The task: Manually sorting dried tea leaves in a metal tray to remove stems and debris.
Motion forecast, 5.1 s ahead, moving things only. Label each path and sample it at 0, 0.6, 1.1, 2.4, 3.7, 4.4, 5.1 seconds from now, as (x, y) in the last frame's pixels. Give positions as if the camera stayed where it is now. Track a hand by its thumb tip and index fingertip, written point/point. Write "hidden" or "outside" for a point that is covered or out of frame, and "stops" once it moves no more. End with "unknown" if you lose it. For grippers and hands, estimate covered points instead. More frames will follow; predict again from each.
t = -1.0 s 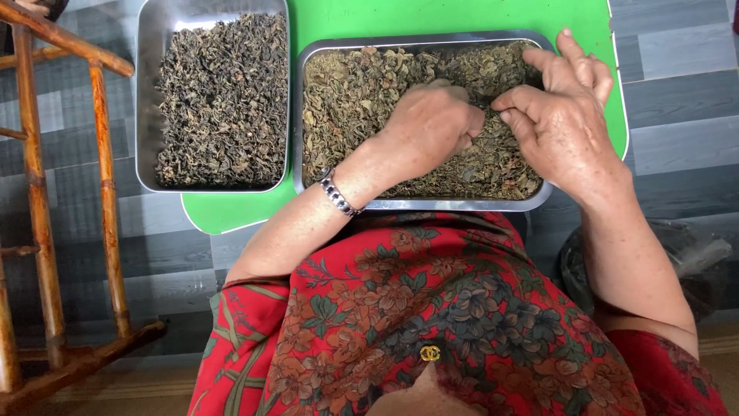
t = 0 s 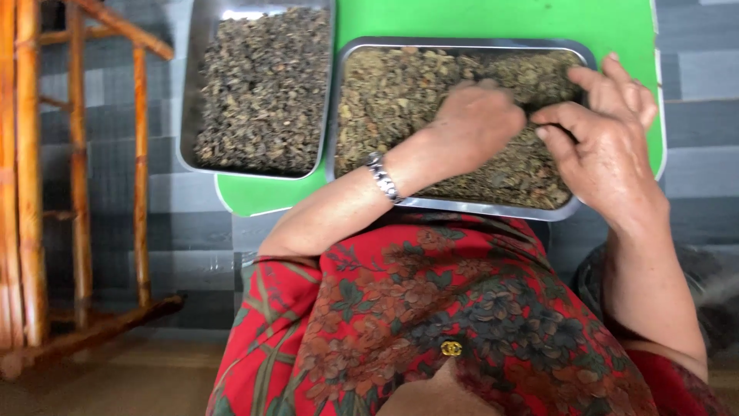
left hand: (498, 137)/(502, 129) (497, 140)/(504, 127) (475, 126)/(468, 134) (309, 94)/(311, 83) (478, 194)/(491, 198) (479, 198)/(490, 200) (481, 147)/(496, 134)
right hand: (541, 132)/(539, 117) (541, 132)/(544, 113) (536, 133)/(535, 117) (516, 119)/(518, 116) (533, 133)/(497, 129) (497, 125)/(492, 119) (509, 137)/(503, 127)

